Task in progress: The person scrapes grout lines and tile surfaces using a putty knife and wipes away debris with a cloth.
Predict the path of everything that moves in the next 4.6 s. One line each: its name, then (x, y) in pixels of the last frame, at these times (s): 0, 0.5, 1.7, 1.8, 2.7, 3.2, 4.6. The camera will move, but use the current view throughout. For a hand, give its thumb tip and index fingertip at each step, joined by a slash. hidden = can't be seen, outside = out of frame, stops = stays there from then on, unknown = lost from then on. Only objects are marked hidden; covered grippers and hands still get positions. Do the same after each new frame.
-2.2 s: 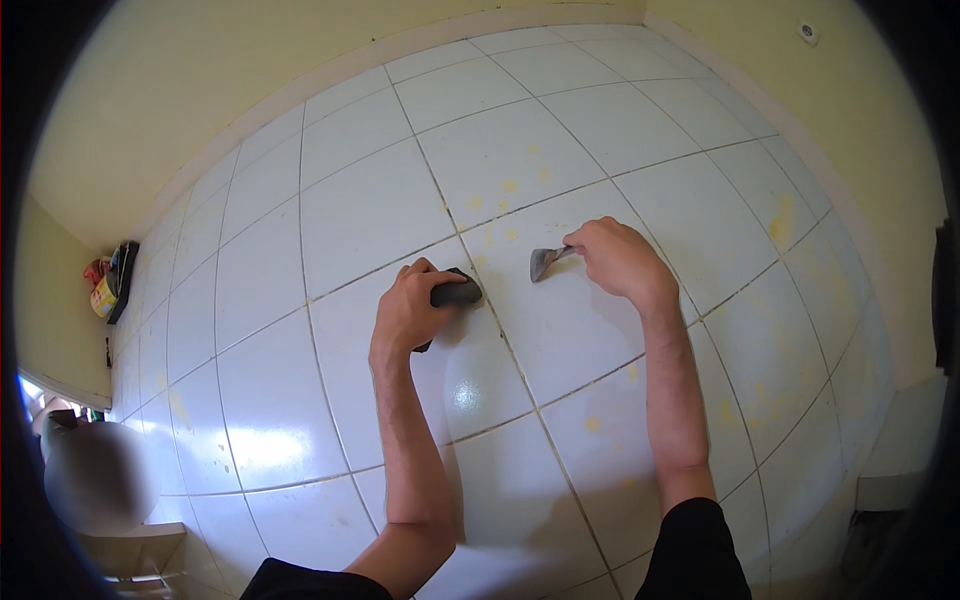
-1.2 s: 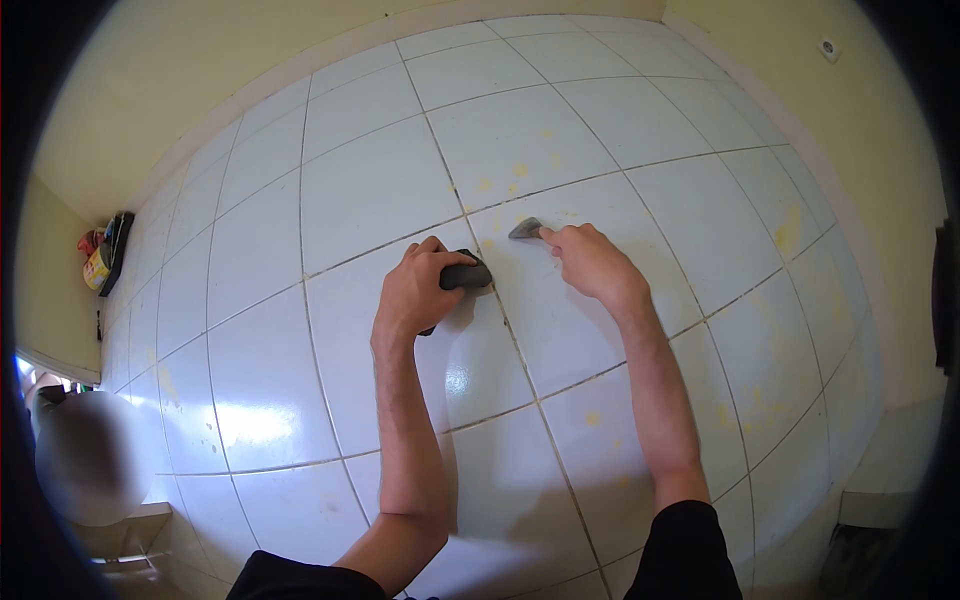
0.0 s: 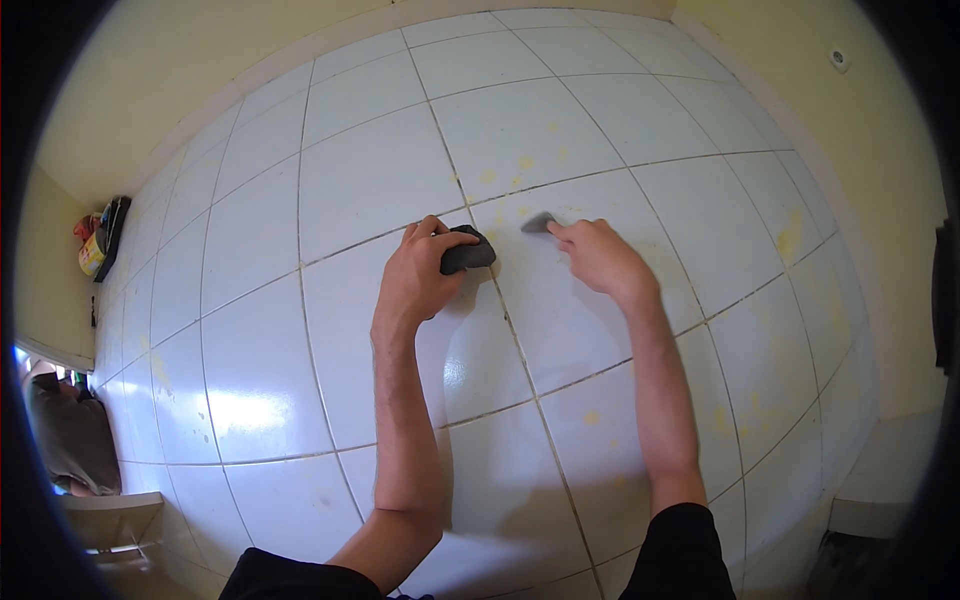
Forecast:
metal putty knife: (547, 225) (542, 231) (557, 222) (559, 224) (567, 243) (564, 248) (582, 308)
dark gray cloth: (461, 255) (459, 255) hidden hidden (493, 275) (494, 280) (481, 291)
right hand: (567, 243)/(551, 227) (564, 248)/(549, 232) (572, 227)/(577, 233) (574, 227)/(577, 232) (589, 254)/(580, 242) (590, 271)/(579, 256) (566, 338)/(579, 320)

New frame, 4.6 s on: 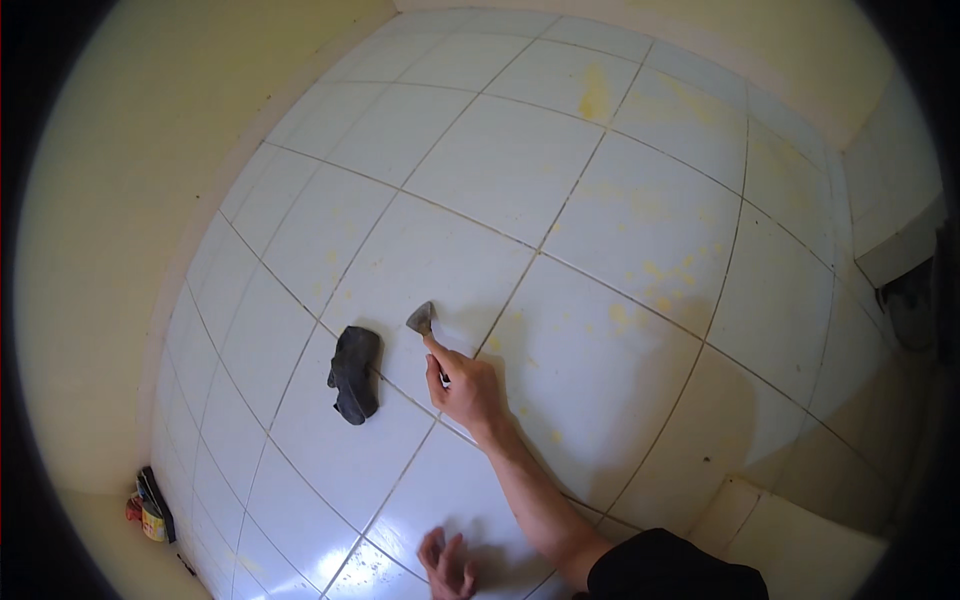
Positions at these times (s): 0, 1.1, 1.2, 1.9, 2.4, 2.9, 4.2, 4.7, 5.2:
metal putty knife: (426, 330) (451, 314) (439, 301) (416, 315) (744, 336) (698, 404) (787, 311) (789, 310) (796, 297)
left hand: (473, 567)/(453, 535) (496, 570)/(484, 546) (493, 570)/(478, 544) (495, 566)/(470, 535) (496, 561)/(478, 529) (492, 562)/(469, 531) stops
right hand: (431, 359)/(431, 340) (454, 346)/(456, 315) (445, 339)/(449, 311) (433, 339)/(440, 336) (720, 365)/(718, 351) (688, 384)/(676, 390) (780, 321)/(785, 317) (784, 316)/(783, 317) (788, 310)/(789, 305)

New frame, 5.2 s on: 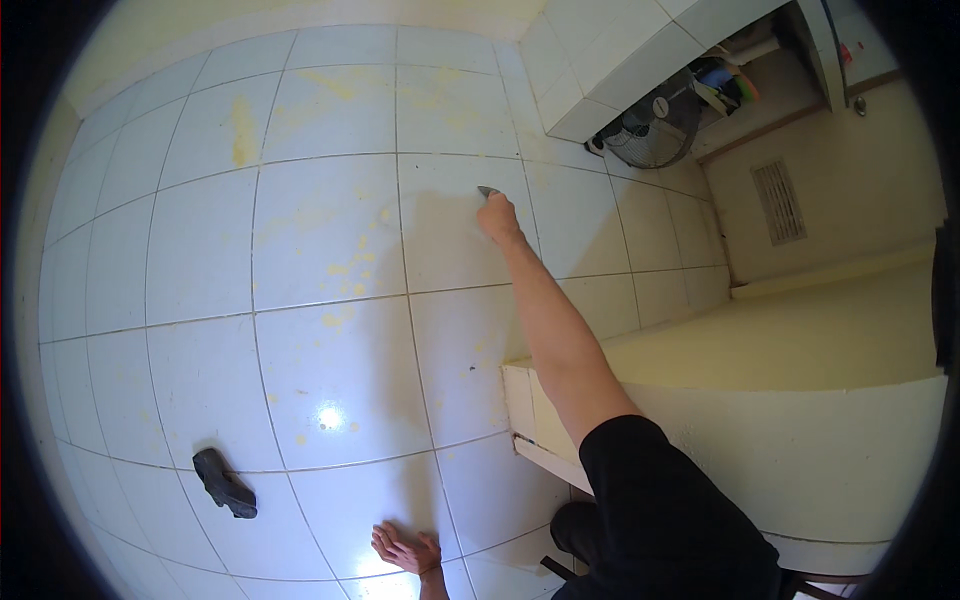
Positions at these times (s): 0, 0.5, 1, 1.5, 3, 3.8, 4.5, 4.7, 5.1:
metal putty knife: (489, 193) (490, 192) (491, 199) (476, 216) (490, 213) (466, 275) (427, 279) (426, 276) (419, 284)
right hand: (485, 209)/(488, 202) (489, 205)/(491, 198) (486, 211)/(495, 201) (466, 241)/(484, 212) (489, 231)/(496, 213) (467, 301)/(475, 275) (434, 307)/(437, 278) (431, 300)/(435, 273) (428, 314)/(427, 280)

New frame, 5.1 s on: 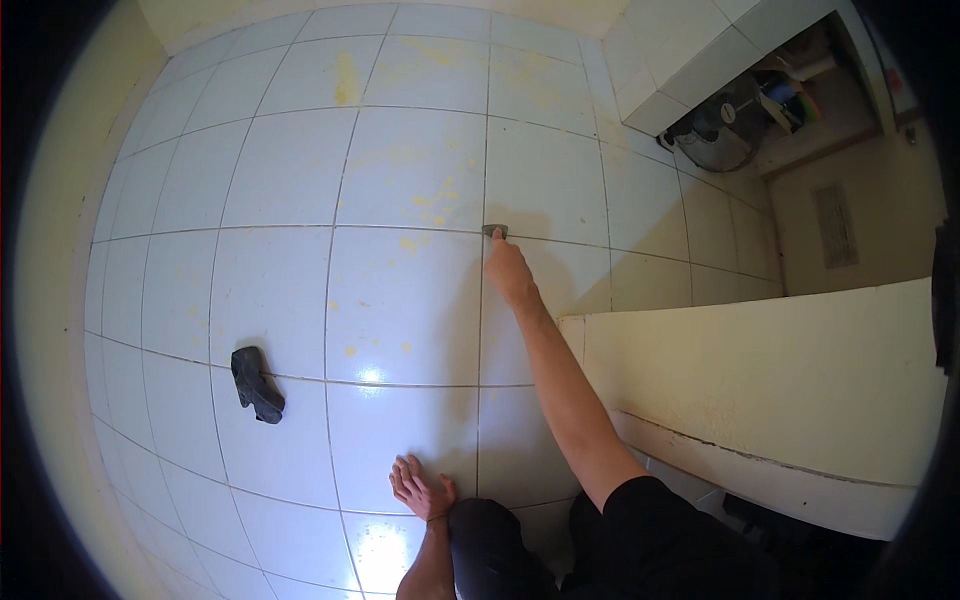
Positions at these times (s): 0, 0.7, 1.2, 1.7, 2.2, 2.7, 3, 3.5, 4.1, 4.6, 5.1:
metal putty knife: (495, 232) (509, 218) (501, 215) (491, 223) (482, 220) (492, 211) (493, 218) (490, 214) (474, 252) (434, 284) (402, 309)
dark gray cloth: (257, 384) (257, 384) (257, 384) (257, 384) (257, 384) (257, 384) (257, 384) (257, 384) (257, 384) (256, 375) (302, 348)
right hand: (499, 260)/(503, 232) (513, 238)/(513, 212) (496, 239)/(503, 214) (499, 237)/(498, 228) (482, 234)/(487, 222) (493, 230)/(500, 214) (490, 239)/(501, 218) (489, 234)/(496, 210) (479, 274)/(481, 248) (445, 301)/(444, 284) (405, 314)/(430, 328)

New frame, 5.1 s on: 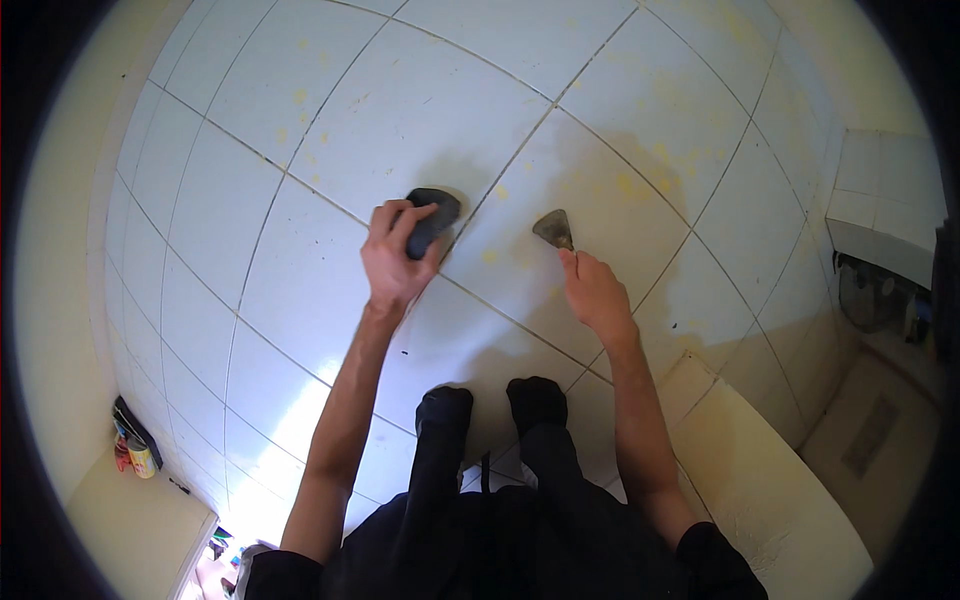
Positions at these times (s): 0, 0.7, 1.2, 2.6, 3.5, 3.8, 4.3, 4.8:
metal putty knife: (561, 240) (519, 213) stops
dark gray cloth: (429, 220) (458, 228) (456, 228) (455, 230) (450, 243) stops
left hand: (429, 239)/(430, 208) (462, 245)/(463, 215) (462, 243)/(461, 213) (466, 252)/(457, 213) outside outside outside outside
right hand: (565, 250)/(573, 275) (525, 226)/(534, 251) stops

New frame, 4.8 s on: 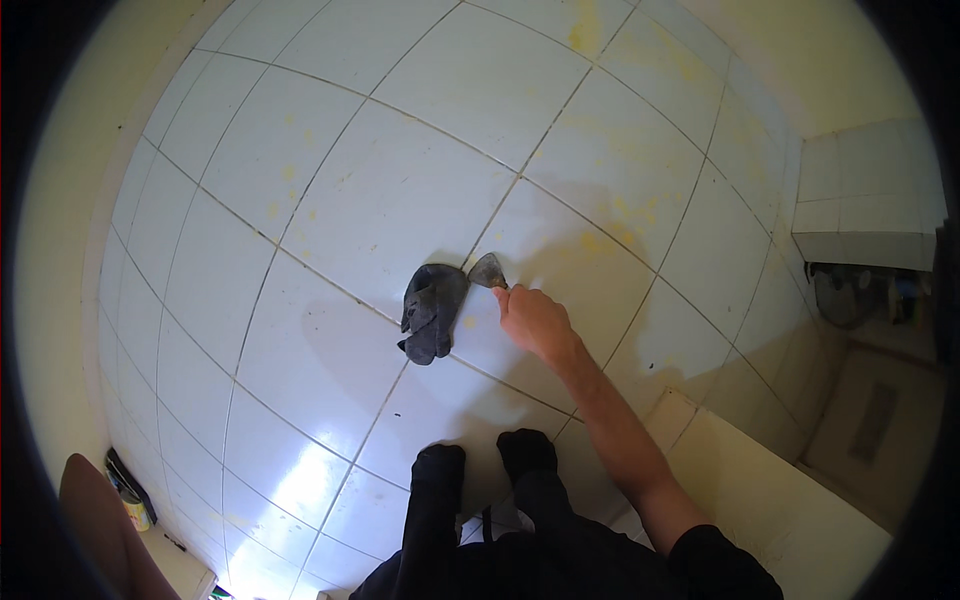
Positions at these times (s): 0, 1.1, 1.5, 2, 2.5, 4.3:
metal putty knife: (492, 277) (495, 280) (494, 293) (486, 283) (481, 267) (507, 253)
right hand: (497, 292)/(515, 314) (503, 298)/(515, 300) (504, 311)/(514, 306) (490, 298)/(502, 314) (491, 294)/(493, 299) (516, 277)/(519, 284)

